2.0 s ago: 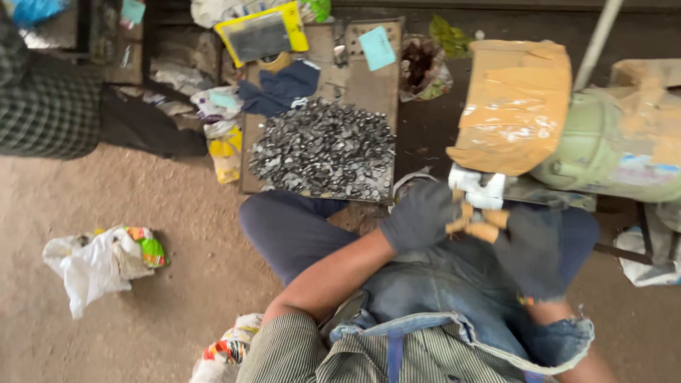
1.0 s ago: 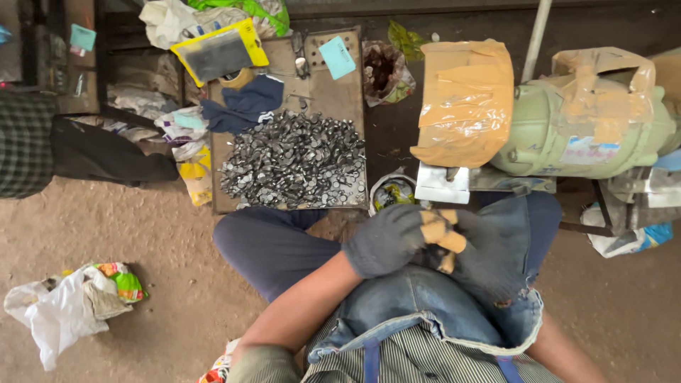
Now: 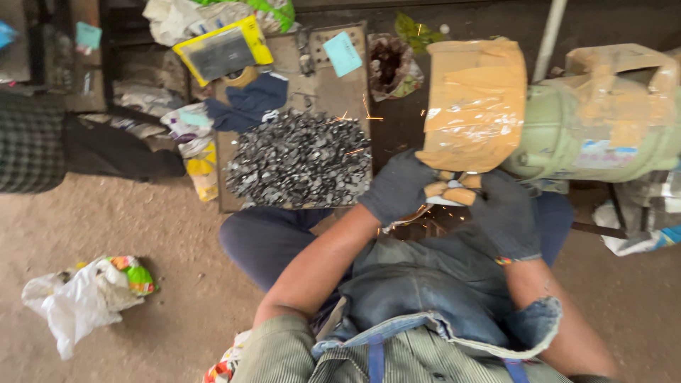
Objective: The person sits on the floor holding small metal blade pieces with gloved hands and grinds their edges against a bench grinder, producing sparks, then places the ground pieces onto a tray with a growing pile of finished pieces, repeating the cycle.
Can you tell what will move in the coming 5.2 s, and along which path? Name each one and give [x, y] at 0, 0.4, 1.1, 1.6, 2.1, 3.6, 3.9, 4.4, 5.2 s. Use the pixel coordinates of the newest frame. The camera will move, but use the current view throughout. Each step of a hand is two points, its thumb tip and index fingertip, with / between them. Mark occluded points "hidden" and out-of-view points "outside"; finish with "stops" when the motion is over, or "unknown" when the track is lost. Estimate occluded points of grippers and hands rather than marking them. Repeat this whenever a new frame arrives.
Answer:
small metal blade piece: hidden hidden [420, 212] [462, 190] [455, 184] hidden hidden hidden hidden
left hand: [447, 191]/[447, 179] [385, 212]/[391, 199] [418, 216]/[417, 201] [449, 192]/[449, 171] [447, 191]/[445, 180] [447, 198]/[445, 177] [452, 186]/[449, 171] [448, 198]/[450, 183] [365, 193]/[368, 185]
right hand: [459, 192]/[462, 182] [432, 237]/[433, 220] [430, 250]/[430, 222] [462, 200]/[469, 185] [459, 192]/[465, 181] [462, 207]/[468, 189] [469, 213]/[458, 194] [459, 202]/[464, 190] [436, 241]/[440, 227]

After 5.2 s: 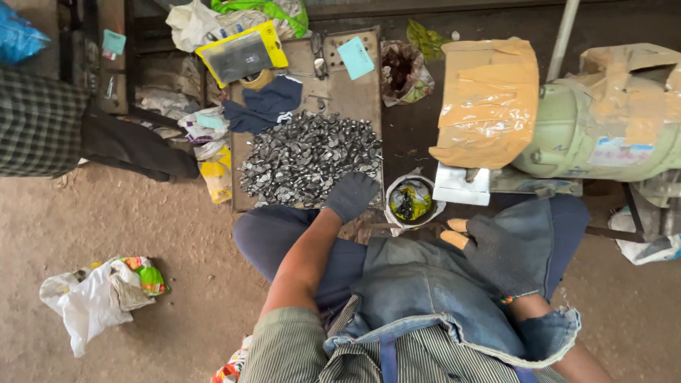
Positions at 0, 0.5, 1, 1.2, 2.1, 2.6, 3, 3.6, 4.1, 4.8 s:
small metal blade piece: hidden hidden [403, 202] [452, 215] [470, 178] hidden hidden hidden hidden hidden
small metal blade piece: hidden hidden hidden hidden hidden hidden [451, 218] [472, 176] [451, 219] hidden
left hand: [377, 190]/[380, 183] [375, 193]/[379, 187] [396, 195]/[405, 187] [439, 215]/[448, 198] [460, 186]/[463, 174] [369, 182]/[369, 169] [439, 209]/[437, 192] [460, 180]/[459, 168] [428, 231]/[439, 209] [451, 204]/[453, 194]
right hand: [448, 237]/[453, 223] [440, 240]/[447, 227] [435, 239]/[437, 210] [456, 234]/[449, 221] [476, 187]/[481, 177] [441, 232]/[446, 220] [450, 231]/[452, 207] [483, 194]/[470, 184] [454, 235]/[457, 221] [461, 218]/[466, 201]

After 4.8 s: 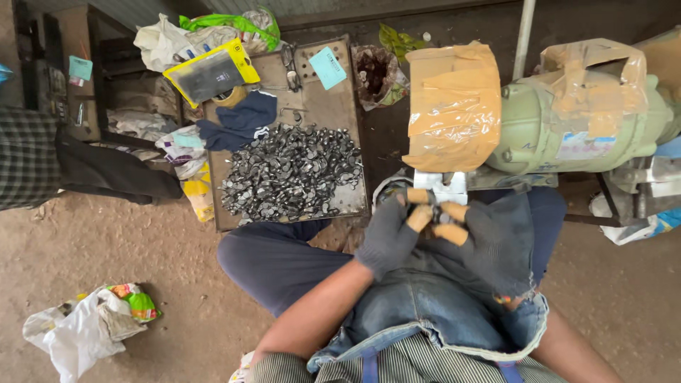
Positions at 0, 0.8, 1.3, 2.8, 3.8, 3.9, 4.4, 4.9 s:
small metal blade piece: [441, 216] [446, 191] hidden hidden hidden hidden hidden hidden
small metal blade piece: hidden hidden hidden hidden hidden hidden [388, 231] [438, 239]
left hand: [428, 213]/[429, 203] [435, 205]/[430, 192] [344, 209]/[345, 204] [434, 183]/[434, 168] [392, 222]/[393, 210] [350, 203]/[348, 196] [382, 222]/[396, 209] [433, 241]/[437, 234]
right hand: [438, 227]/[442, 210] [447, 205]/[453, 191] [433, 237]/[438, 222] [454, 198]/[462, 179] [433, 242]/[433, 225] [431, 232]/[434, 216] [475, 263]/[444, 229] [442, 289]/[426, 253]

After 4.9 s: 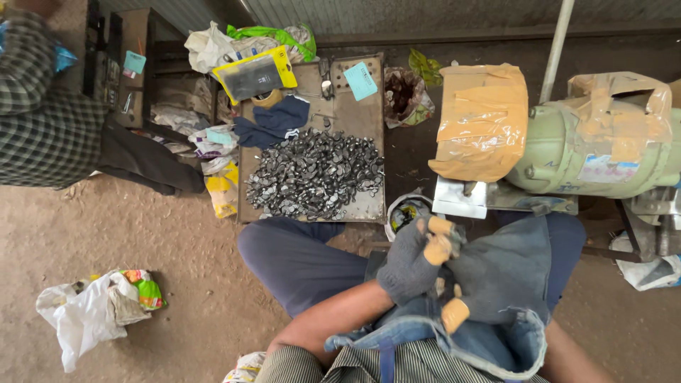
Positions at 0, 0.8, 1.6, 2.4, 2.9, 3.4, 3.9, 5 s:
small metal blade piece: [453, 240] [440, 235] [445, 240] [472, 192] [469, 188] hidden hidden hidden
left hand: [448, 241]/[452, 236] [433, 223]/[444, 228] [433, 238]/[440, 215] [456, 193]/[455, 180] [459, 191]/[458, 178] [385, 227]/[378, 202] [423, 253]/[426, 230] [457, 197]/[458, 184]
right hand: [454, 284]/[440, 252] [420, 292]/[423, 260] [446, 262]/[441, 236] [472, 203]/[482, 188] [476, 214]/[475, 183] [440, 238]/[448, 226] [438, 242]/[429, 227] [478, 192]/[476, 178]

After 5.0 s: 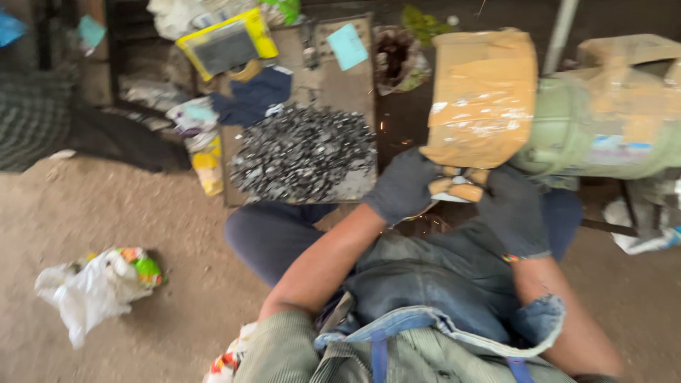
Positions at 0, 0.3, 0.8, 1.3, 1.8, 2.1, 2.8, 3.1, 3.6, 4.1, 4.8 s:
small metal blade piece: [460, 179] [424, 216] hidden hidden hidden hidden hidden hidden hidden hidden hidden
small metal blade piece: hidden hidden hidden hidden hidden hidden hidden [451, 199] [464, 184] [450, 212] hidden
left hand: [450, 189]/[451, 174] [405, 215]/[410, 201] [332, 173]/[327, 164] [338, 179]/[336, 159] [329, 179]/[317, 165] [329, 183]/[322, 157] [451, 248]/[455, 233] [439, 216]/[437, 197] [452, 188]/[449, 170] [433, 226]/[439, 208] [411, 215]/[406, 195]
right hand: [471, 185]/[470, 169] [445, 236]/[437, 221] [432, 237]/[439, 223] [438, 242]/[437, 229] [410, 218]/[409, 206] [418, 223]/[415, 210] [457, 221]/[453, 205] [460, 217]/[467, 198] [468, 205]/[465, 180] [454, 225]/[463, 213] [439, 241]/[428, 236]

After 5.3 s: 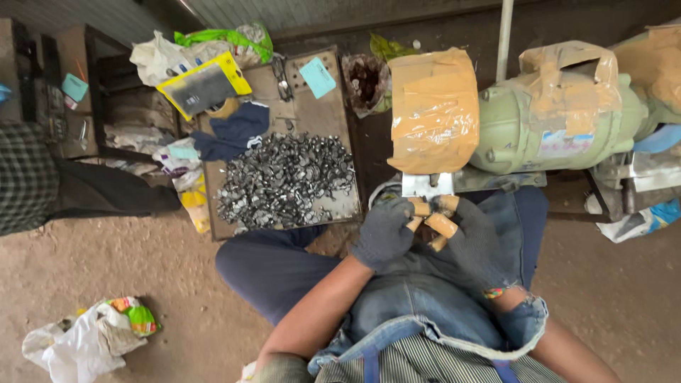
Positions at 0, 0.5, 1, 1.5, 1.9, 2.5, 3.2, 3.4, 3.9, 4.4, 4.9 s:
small metal blade piece: [432, 207] [436, 221] [435, 189] [437, 183] [433, 189] hidden hidden hidden hidden hidden hidden
small metal blade piece: hidden hidden hidden hidden hidden hidden [439, 184] [437, 184] [430, 223] hidden hidden
left hand: [418, 222]/[417, 212] [427, 223]/[425, 209] [428, 195]/[418, 168] [428, 189]/[425, 177] [424, 201]/[423, 188] [347, 207]/[337, 196] [428, 187]/[427, 174] [426, 189]/[426, 176] [414, 230]/[414, 218] [335, 183]/[324, 168] [420, 197]/[409, 174]
right hand: [433, 216]/[428, 210] [447, 226]/[449, 204] [440, 203]/[451, 183] [447, 203]/[434, 186] [434, 205]/[442, 191] [418, 239]/[420, 222] [437, 197]/[435, 178] [439, 193]/[437, 173] [430, 235]/[443, 221] [413, 240]/[416, 224] [431, 206]/[440, 185]

